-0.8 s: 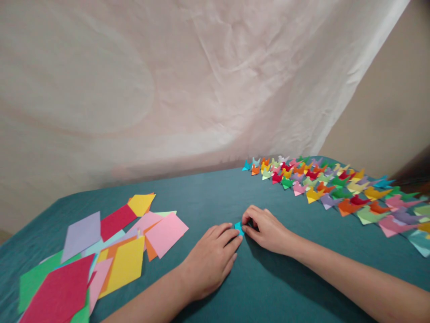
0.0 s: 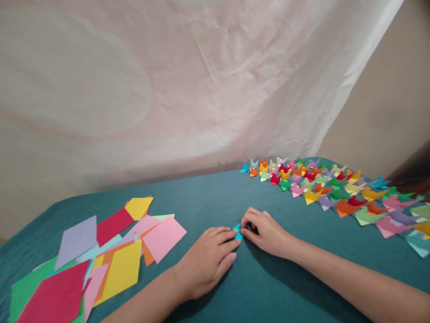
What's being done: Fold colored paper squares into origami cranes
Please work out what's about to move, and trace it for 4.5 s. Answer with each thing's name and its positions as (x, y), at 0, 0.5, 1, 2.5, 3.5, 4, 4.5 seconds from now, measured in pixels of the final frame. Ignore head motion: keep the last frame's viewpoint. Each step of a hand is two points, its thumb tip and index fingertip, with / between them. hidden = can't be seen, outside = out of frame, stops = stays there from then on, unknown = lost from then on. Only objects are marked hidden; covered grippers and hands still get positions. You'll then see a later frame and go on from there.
right hand: (244, 230)/(244, 231) (244, 230)/(244, 231) (244, 230)/(244, 231) (245, 230)/(244, 231) (244, 227)/(247, 227) outside outside

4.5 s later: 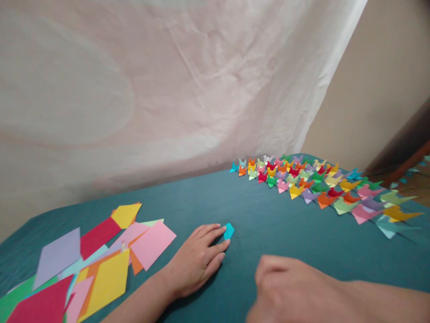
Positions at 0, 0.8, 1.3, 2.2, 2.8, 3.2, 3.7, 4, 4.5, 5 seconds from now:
small folded turquoise paper: (228, 231) (227, 230) (227, 233) (227, 233) (236, 229) (239, 233) (242, 229) (243, 224) (241, 233) (240, 238)
left hand: (223, 257)/(234, 245) (222, 256)/(233, 247) (227, 261)/(234, 250) (228, 244)/(224, 229) (234, 239)/(231, 225) (240, 241)/(237, 253) (241, 239)/(237, 250) (238, 235)/(233, 245) (239, 243)/(236, 247) (240, 247)/(237, 251)
right hand: outside (239, 243)/(228, 236) (238, 239)/(231, 235) (250, 236)/(232, 232) (240, 234)/(239, 235) (241, 234)/(241, 237) (242, 232)/(248, 239) (244, 225)/(249, 234) (239, 236)/(238, 239) (242, 235)/(244, 247)

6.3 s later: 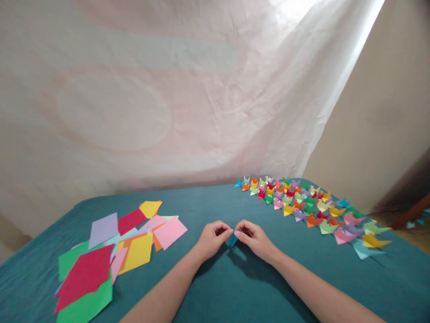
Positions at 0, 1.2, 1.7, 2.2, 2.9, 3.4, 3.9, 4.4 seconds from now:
right hand: (236, 233)/(236, 234) (235, 235)/(235, 236) (234, 237)/(236, 242) (233, 237)/(235, 242) (237, 230)/(236, 235) (239, 230)/(238, 231) (238, 234)/(235, 235) (239, 235)/(235, 233)

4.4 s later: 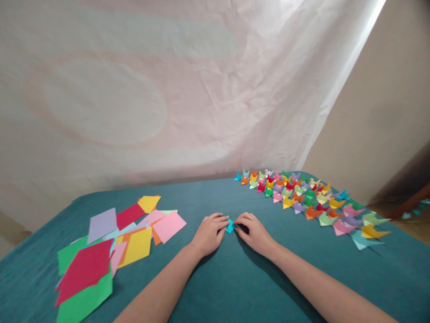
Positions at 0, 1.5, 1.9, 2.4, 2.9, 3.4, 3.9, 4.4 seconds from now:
left hand: (225, 229)/(234, 223) (225, 230)/(234, 223) (225, 230)/(234, 223) (225, 229)/(234, 224) (227, 230)/(233, 223) (230, 236)/(233, 222) stops
right hand: (238, 228)/(234, 226) (242, 232)/(236, 232) (242, 231)/(236, 232) (242, 231)/(236, 232) (242, 232)/(236, 232) (240, 237)/(233, 234) stops

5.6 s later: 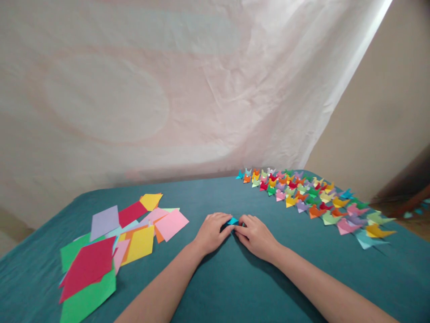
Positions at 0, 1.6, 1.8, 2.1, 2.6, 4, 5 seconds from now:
left hand: (233, 228)/(236, 218) (231, 227)/(235, 220) (231, 227)/(235, 220) (230, 227)/(235, 221) (230, 225)/(235, 218) (231, 225)/(233, 215) (231, 218)/(233, 214)

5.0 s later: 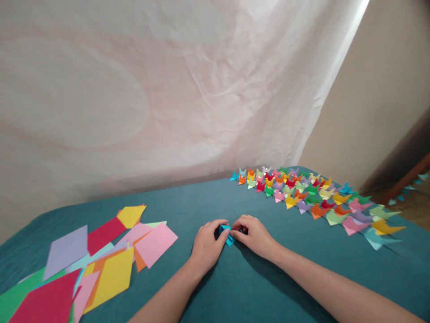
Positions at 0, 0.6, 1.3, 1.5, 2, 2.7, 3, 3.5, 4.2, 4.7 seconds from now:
left hand: (227, 230)/(230, 223) (228, 231)/(233, 227) (231, 232)/(237, 226) (231, 232)/(237, 226) (231, 232)/(238, 227) (232, 239)/(236, 228) (232, 240)/(236, 229) (232, 239)/(238, 230) (233, 244)/(238, 233) (237, 256)/(239, 235)
right hand: (231, 233)/(233, 233) (232, 233)/(234, 233) (233, 232)/(234, 232) (233, 232)/(234, 232) (234, 232)/(234, 232) (235, 233)/(233, 232) (236, 233)/(233, 233) (242, 233)/(235, 234) (242, 232)/(234, 234) (242, 236)/(233, 238)

